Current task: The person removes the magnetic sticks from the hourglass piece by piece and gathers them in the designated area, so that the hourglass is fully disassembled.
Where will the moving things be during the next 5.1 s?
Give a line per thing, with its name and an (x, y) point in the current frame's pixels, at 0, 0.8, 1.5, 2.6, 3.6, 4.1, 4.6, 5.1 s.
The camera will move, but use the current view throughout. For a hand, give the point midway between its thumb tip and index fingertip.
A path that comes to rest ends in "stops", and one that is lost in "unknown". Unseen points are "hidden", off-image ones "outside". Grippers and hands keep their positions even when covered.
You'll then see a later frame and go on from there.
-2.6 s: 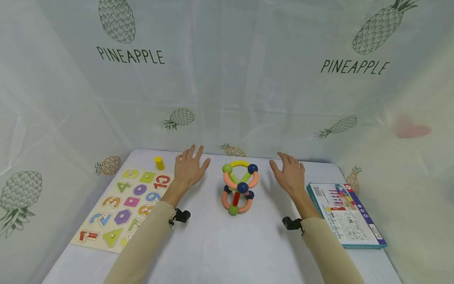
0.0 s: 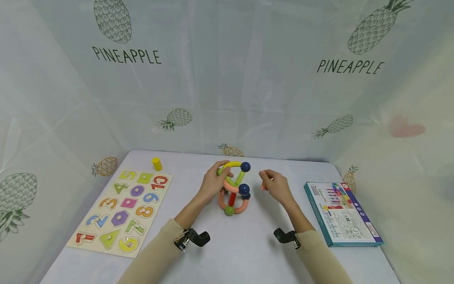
right hand: (261, 175) (262, 185) (264, 184) (240, 172) (239, 174) (240, 173) (241, 171) (243, 170)

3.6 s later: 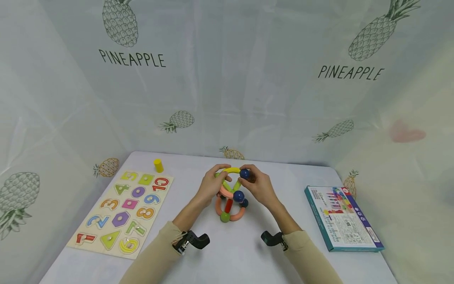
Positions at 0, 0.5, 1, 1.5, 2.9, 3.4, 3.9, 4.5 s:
blue magnetic ball: (245, 174) (245, 173) (247, 172) (248, 171) (256, 174) (255, 175) (255, 176) (252, 179)
right hand: (241, 176) (241, 176) (243, 174) (245, 172) (258, 175) stops

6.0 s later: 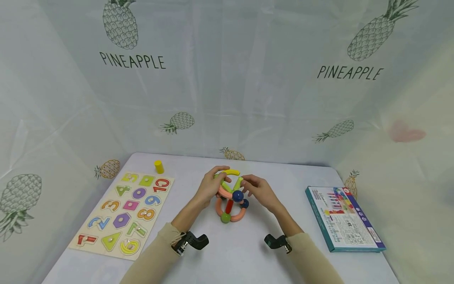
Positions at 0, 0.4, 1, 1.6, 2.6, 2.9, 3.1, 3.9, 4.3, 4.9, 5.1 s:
green straight magnetic stick: (238, 184) (238, 184) (244, 182) (262, 210) (264, 219) stops
right hand: (241, 183) (236, 189) (243, 187) (262, 210) (264, 219) (264, 219) (265, 220) (265, 220) (262, 206) (234, 174) (231, 174)

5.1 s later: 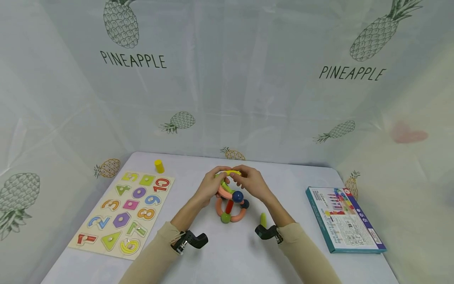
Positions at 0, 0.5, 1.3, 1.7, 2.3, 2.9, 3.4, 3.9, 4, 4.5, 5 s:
yellow curved magnetic stick: (233, 172) (234, 174) (259, 174) (274, 188) (269, 194) stops
right hand: (231, 175) (230, 177) (262, 177) (276, 190) (274, 195) (273, 191) (244, 176) (221, 179) stops

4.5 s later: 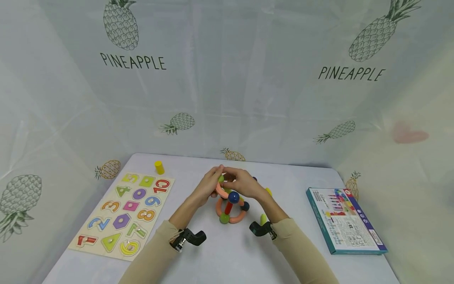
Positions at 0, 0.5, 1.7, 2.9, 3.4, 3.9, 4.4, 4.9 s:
green magnetic ball: (221, 178) (222, 174) (225, 174) (228, 173) (232, 169) (259, 169) (263, 180) (262, 180)
right hand: (219, 181) (221, 178) (226, 177) (227, 177) (233, 172) (260, 171) (264, 181) (264, 181)

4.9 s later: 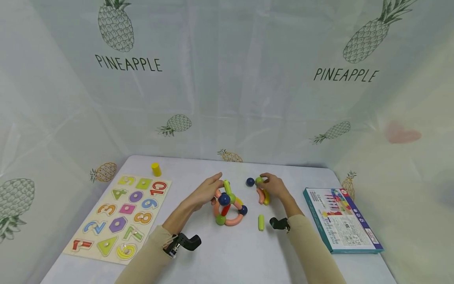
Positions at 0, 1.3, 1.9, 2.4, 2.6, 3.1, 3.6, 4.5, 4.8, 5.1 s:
green straight magnetic stick: (228, 187) (229, 186) (255, 179) (272, 211) (271, 219) (268, 221) stops
pink curved magnetic stick: (218, 193) (218, 194) (218, 194) (218, 194) (219, 193) (219, 193) (219, 193) (220, 191) (221, 185) (221, 184)
right hand: (261, 182) (228, 188) (255, 181) (273, 211) (273, 219) (271, 223) (261, 201) (221, 184) (225, 183) (227, 182)

